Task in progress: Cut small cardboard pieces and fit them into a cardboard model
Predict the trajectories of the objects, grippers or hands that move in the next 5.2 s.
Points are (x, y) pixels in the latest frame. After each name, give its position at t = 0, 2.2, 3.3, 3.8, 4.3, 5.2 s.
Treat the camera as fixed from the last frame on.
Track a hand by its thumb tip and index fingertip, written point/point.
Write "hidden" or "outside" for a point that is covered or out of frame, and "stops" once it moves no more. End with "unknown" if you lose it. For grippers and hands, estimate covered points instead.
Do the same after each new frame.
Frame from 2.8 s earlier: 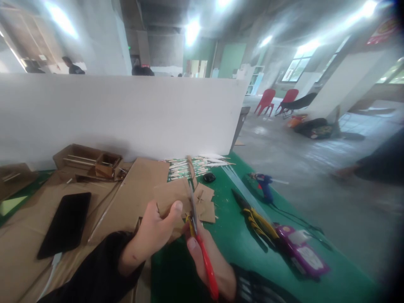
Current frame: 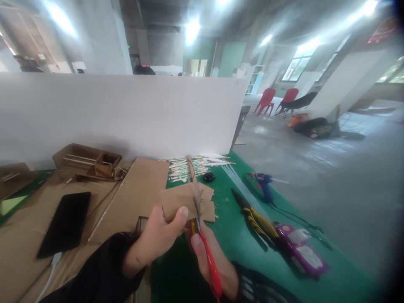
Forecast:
red and yellow scissors: (200, 230) (199, 230) (199, 230) (199, 230) (201, 226) (209, 218)
small cardboard rectangle: (179, 205) (178, 212) (179, 214) (178, 214) (176, 207) (181, 204)
left hand: (186, 206)/(191, 208) (187, 204)/(180, 209) (188, 204)/(179, 211) (188, 204)/(179, 210) (181, 196)/(179, 184) (180, 195)/(180, 188)
right hand: (192, 230)/(181, 215) (188, 235)/(181, 213) (188, 231)/(180, 214) (187, 230)/(180, 228) (188, 221)/(182, 227) (202, 211)/(196, 230)

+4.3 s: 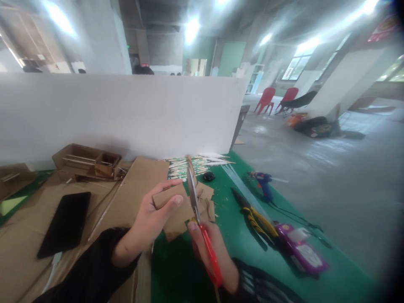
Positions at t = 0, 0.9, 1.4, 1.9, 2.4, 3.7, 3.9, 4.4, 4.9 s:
red and yellow scissors: (200, 226) (209, 218) (220, 216) (229, 215) (222, 214) (187, 234) (179, 248) (184, 250) (184, 250)
small cardboard rectangle: (175, 206) (180, 204) (195, 210) (200, 204) (199, 202) (141, 167) (149, 178) (162, 208) (161, 209)
left hand: (181, 195)/(178, 184) (179, 194)/(179, 187) (189, 210)/(187, 203) (193, 210)/(188, 208) (189, 208)/(188, 201) (148, 173)/(145, 172) (145, 183)/(147, 184) (164, 220)/(164, 219) (204, 204)/(201, 200)
right hand: (188, 221)/(182, 227) (201, 211)/(195, 229) (198, 214)/(197, 210) (204, 210)/(207, 208) (202, 209)/(200, 207) (182, 237)/(189, 236) (189, 253)/(187, 248) (210, 212)/(211, 213) (215, 204)/(215, 206)

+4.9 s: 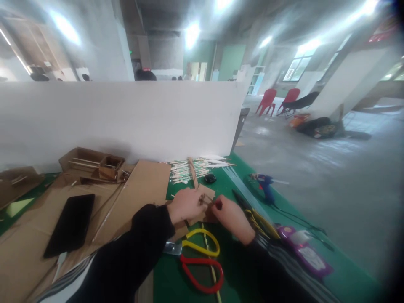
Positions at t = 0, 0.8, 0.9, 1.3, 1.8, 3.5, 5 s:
small cardboard rectangle: (163, 210) (163, 211) (162, 211) (162, 211) (164, 211) (193, 222) (188, 223)
small cardboard rectangle: (210, 216) (210, 216) (210, 216) (210, 216) (208, 215) (203, 223) (194, 220)
thin cardboard trimmings: (207, 200) (191, 192) (163, 169) hidden hidden hidden hidden
left hand: (205, 206)/(202, 202) (188, 190)/(190, 190) (159, 173)/(163, 173) (113, 162)/(110, 164) (157, 209)/(162, 189) (197, 236)/(201, 203) (196, 232)/(197, 207)
right hand: (216, 206)/(216, 208) (207, 203)/(206, 204) (207, 202)/(206, 204) (208, 201)/(208, 204) (208, 207)/(207, 201) (212, 209)/(189, 207) (197, 228)/(192, 202)

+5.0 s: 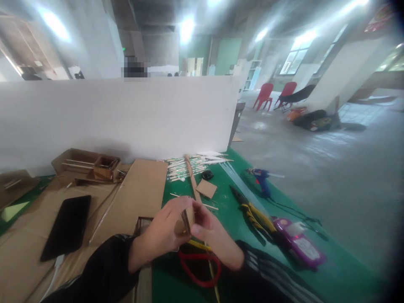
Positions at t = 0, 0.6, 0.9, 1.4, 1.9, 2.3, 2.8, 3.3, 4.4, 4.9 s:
small cardboard rectangle: (184, 221) (195, 205) (196, 202) (196, 202) (195, 203) (195, 202) (194, 201) (194, 201) (174, 287) (174, 295)
small cardboard rectangle: (190, 217) (197, 203) (197, 201) (197, 201) (197, 201) (196, 200) (195, 200) (195, 199) (174, 282) (175, 291)
left hand: (193, 228)/(193, 204) (187, 221)/(187, 200) (184, 215)/(189, 202) (183, 215)/(188, 202) (183, 213)/(188, 201) (183, 212)/(185, 198) (183, 211)/(185, 198) (183, 212)/(184, 198) (156, 295)/(167, 285) (155, 301)/(167, 289)
right hand: (193, 225)/(188, 199) (199, 207)/(197, 198) (200, 206)/(199, 196) (200, 206)/(198, 196) (200, 206)/(198, 196) (203, 203)/(199, 197) (201, 203)/(197, 201) (201, 203)/(197, 200) (195, 300)/(177, 278) (202, 270)/(191, 242)

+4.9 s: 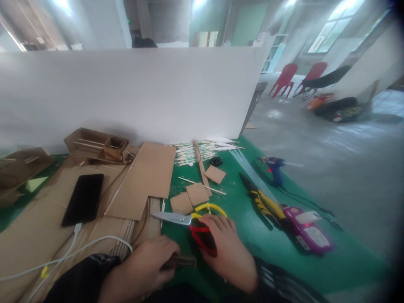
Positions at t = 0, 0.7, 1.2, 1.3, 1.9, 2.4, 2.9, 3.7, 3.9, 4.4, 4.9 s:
red and yellow scissors: (193, 222) (227, 198) stops
small cardboard rectangle: (182, 263) (187, 238) (187, 233) (187, 232) (187, 234) (187, 233) (188, 210) (187, 229) (188, 235) stops
small cardboard rectangle: (182, 260) (188, 234) (188, 230) (188, 229) (188, 231) (188, 229) (190, 208) (188, 226) (189, 231) stops
left hand: (164, 266)/(175, 258) (177, 241)/(183, 237) (178, 238)/(183, 231) (178, 237)/(183, 230) (177, 238)/(181, 234) (177, 238)/(181, 233) (184, 224)/(185, 210) (182, 230)/(189, 222) (180, 236)/(185, 231) (181, 237)/(182, 236) (180, 233)/(175, 224)
right hand: (209, 246)/(199, 221) (224, 213)/(226, 199) (197, 235)/(195, 235) (197, 236)/(195, 234) (196, 236)/(194, 236) (197, 235)/(195, 236) (190, 219)/(187, 210) (203, 207)/(201, 202) (197, 221)/(192, 208) (190, 227)/(189, 227) (190, 226)/(189, 228)

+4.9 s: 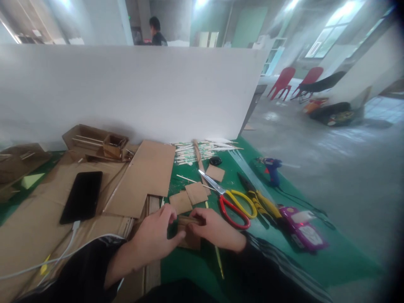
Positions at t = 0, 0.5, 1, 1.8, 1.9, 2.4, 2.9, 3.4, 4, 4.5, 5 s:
small cardboard rectangle: (189, 235) (190, 233) (191, 233) (191, 229) (191, 229) (191, 231) (191, 230) (189, 226) (189, 227) (190, 227) (186, 230)
yellow patterned pencil: (216, 244) (216, 244) (220, 242) (257, 221) (253, 200) (212, 237) (215, 237) (209, 232) (208, 230) (210, 232) (206, 233)
left hand: (180, 231)/(175, 223) (183, 237)/(185, 236) (184, 236)/(186, 233) (185, 235)/(188, 235) (185, 234)/(188, 235) (184, 241)/(186, 237) (184, 241)/(186, 233) (185, 244)/(189, 229) (186, 243)/(189, 227) (185, 245)/(189, 229) (179, 246)/(184, 227)
right hand: (190, 225)/(189, 226) (189, 222)/(188, 222) (191, 219)/(188, 215) (229, 200)/(223, 200) (225, 202)/(225, 204) (199, 249)/(194, 225) (200, 251)/(194, 218) (196, 245)/(192, 211) (196, 244)/(190, 213) (198, 244)/(193, 213) (196, 249)/(190, 217)

